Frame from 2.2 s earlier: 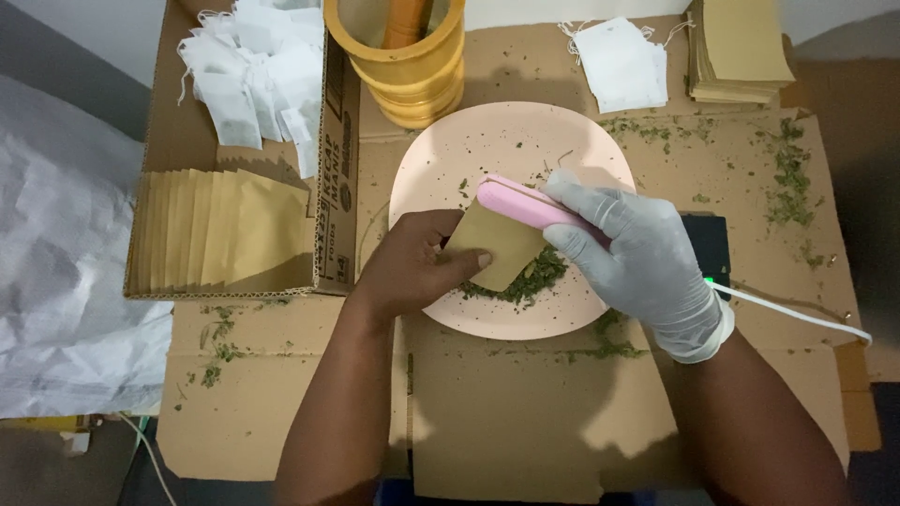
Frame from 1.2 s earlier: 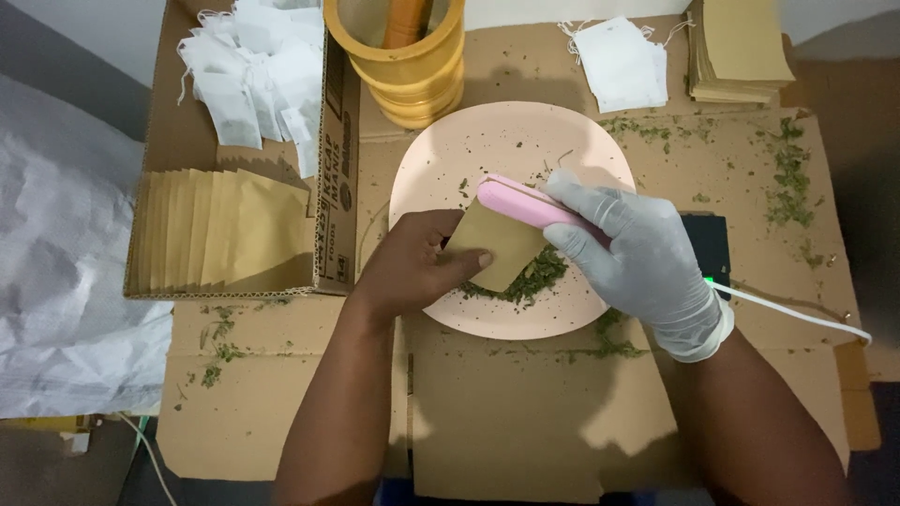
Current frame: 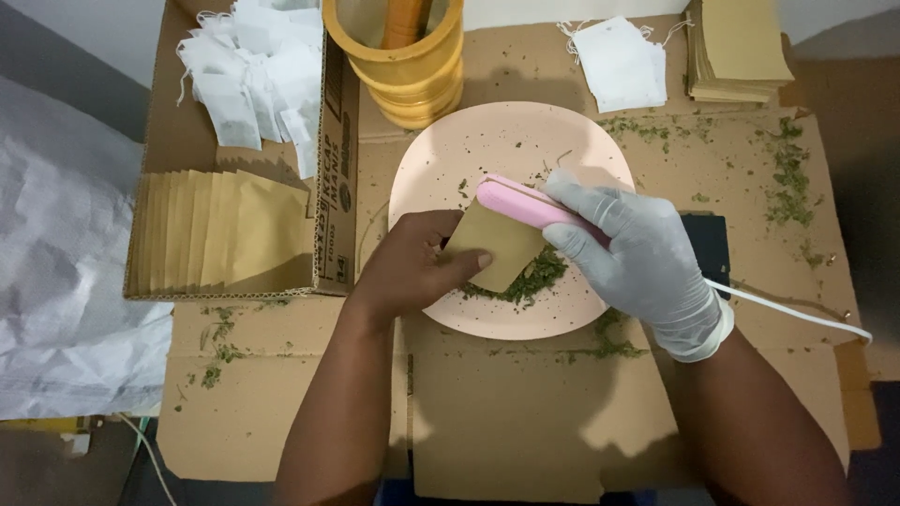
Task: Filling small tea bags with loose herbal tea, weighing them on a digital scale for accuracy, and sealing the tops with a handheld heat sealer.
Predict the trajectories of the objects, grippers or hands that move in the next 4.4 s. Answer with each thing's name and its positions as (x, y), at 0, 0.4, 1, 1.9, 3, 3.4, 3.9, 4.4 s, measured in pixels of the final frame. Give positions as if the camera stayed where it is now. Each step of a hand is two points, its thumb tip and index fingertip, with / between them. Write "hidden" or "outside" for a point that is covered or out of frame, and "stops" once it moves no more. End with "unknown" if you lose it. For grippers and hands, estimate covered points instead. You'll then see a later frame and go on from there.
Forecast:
pink handheld heat sealer: (560, 215) (560, 215) (779, 133) (738, 181) stops
brown paper pouch: (499, 242) (497, 243) (490, 220) (486, 191) (505, 227) (502, 236) (279, 162) (232, 200)
left hand: (486, 254)/(483, 256) (486, 252)/(463, 263) (473, 237)/(487, 218) (471, 203)/(476, 180) (446, 224)/(454, 181) (451, 217)/(450, 191) (186, 202)/(194, 191) (170, 248)/(168, 257)
right hand: (552, 226)/(551, 188) (551, 230)/(551, 183) (766, 144)/(794, 161) (568, 200)/(555, 166) (554, 210)/(556, 163) (542, 212)/(544, 179) (558, 197)/(547, 167) (553, 200)/(540, 169)

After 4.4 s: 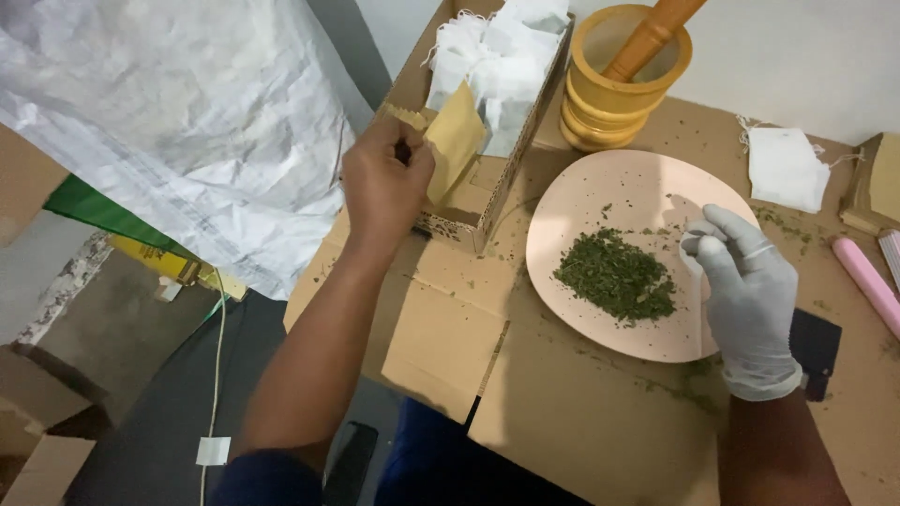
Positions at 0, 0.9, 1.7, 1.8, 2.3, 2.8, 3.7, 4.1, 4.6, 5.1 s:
brown paper pouch: (453, 141) (455, 159) (456, 170) stops
white drawstring tea bag: (447, 77) (447, 77) (447, 77) (447, 77) (451, 77) (461, 80) (485, 74) (607, 194) (655, 237) (656, 239)
left hand: (416, 152)/(415, 156) (458, 171)/(446, 155) (489, 165)/(481, 152) (492, 183)/(489, 147) (424, 73)/(442, 62) (456, 45)/(452, 35) (476, 41)/(477, 28) (622, 179)/(625, 157) (691, 224)/(703, 212) (656, 248)/(659, 200)
right hand: (709, 238)/(706, 211) (708, 236)/(704, 213) (715, 237)/(709, 215) (713, 236)/(706, 214) (720, 237)/(712, 209) (728, 249)/(727, 219) (736, 257)/(733, 232) (690, 255)/(706, 223) (684, 252)/(717, 211) (692, 246)/(705, 230)

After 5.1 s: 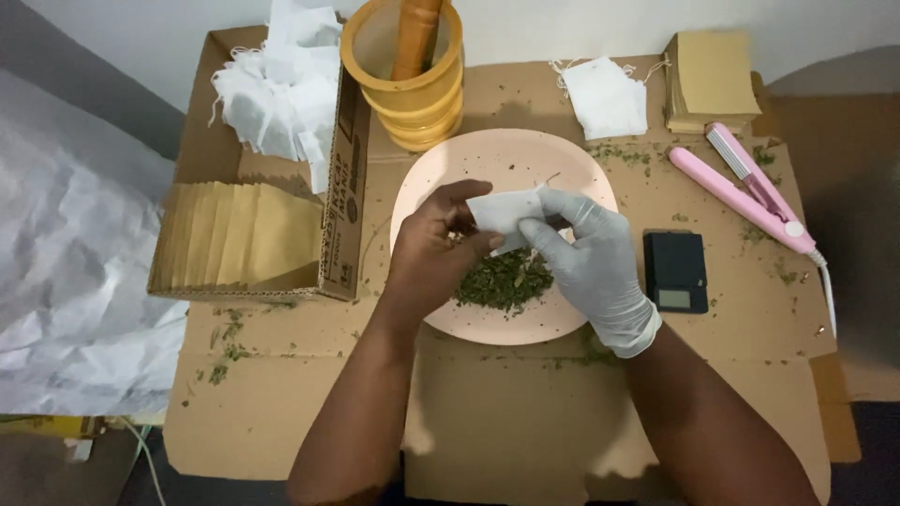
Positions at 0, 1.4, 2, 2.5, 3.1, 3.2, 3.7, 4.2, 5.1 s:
white drawstring tea bag: (506, 218) (492, 216) (498, 211) (499, 202) (496, 202) (496, 202) (497, 206) (489, 204) (489, 199)
left hand: (497, 235)/(483, 185) (495, 220)/(487, 212) (484, 220)/(479, 203) (506, 222)/(495, 198) (502, 220)/(491, 192) (502, 220)/(488, 192) (504, 222)/(482, 187) (511, 228)/(491, 195) (501, 223)/(502, 186)
right hand: (530, 219)/(533, 201) (511, 222)/(517, 189) (516, 223)/(519, 194) (522, 220)/(526, 190) (517, 224)/(520, 193) (517, 223)/(522, 193) (516, 228)/(525, 196) (543, 203)/(543, 179) (707, 314)/(703, 292)

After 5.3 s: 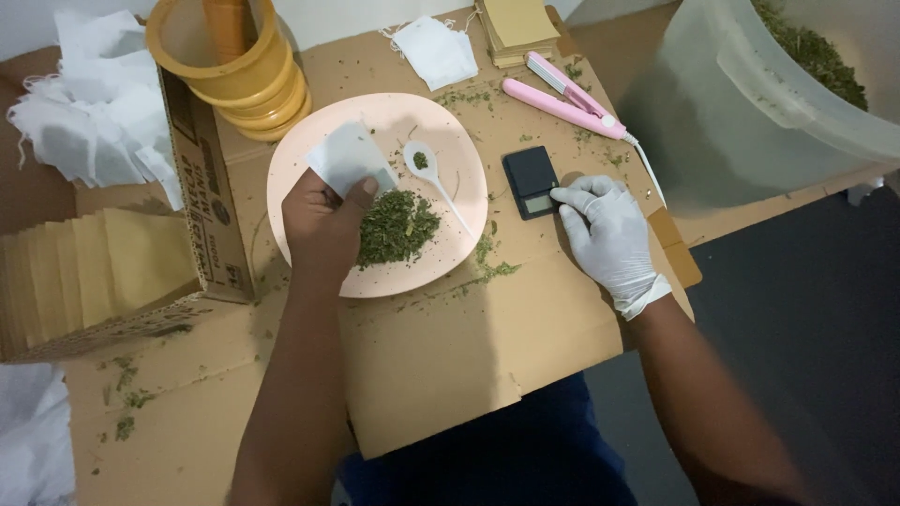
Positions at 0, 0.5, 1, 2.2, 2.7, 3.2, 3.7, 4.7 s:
white drawstring tea bag: (350, 160) (383, 168) (414, 184) (571, 167) (566, 154) (546, 150) (539, 154) (531, 162)
left hand: (365, 179)/(356, 147) (395, 192)/(378, 165) (429, 209)/(409, 178) (381, 183)/(382, 174) stops
right hand: (564, 208)/(552, 197) (544, 203)/(544, 170) (445, 209)/(448, 162) (585, 187)/(608, 145) (583, 170)/(600, 124) (565, 158)/(576, 109) (560, 161)/(573, 114) (580, 153)/(581, 127)

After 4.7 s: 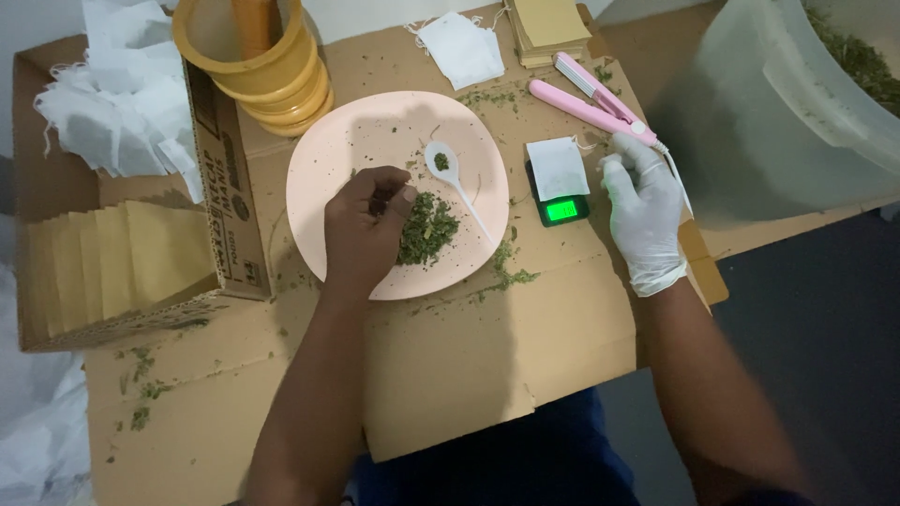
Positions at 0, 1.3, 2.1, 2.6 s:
right hand: (609, 160)/(612, 133) (611, 161)/(615, 133) (605, 163)/(609, 135) (567, 145)/(570, 118)

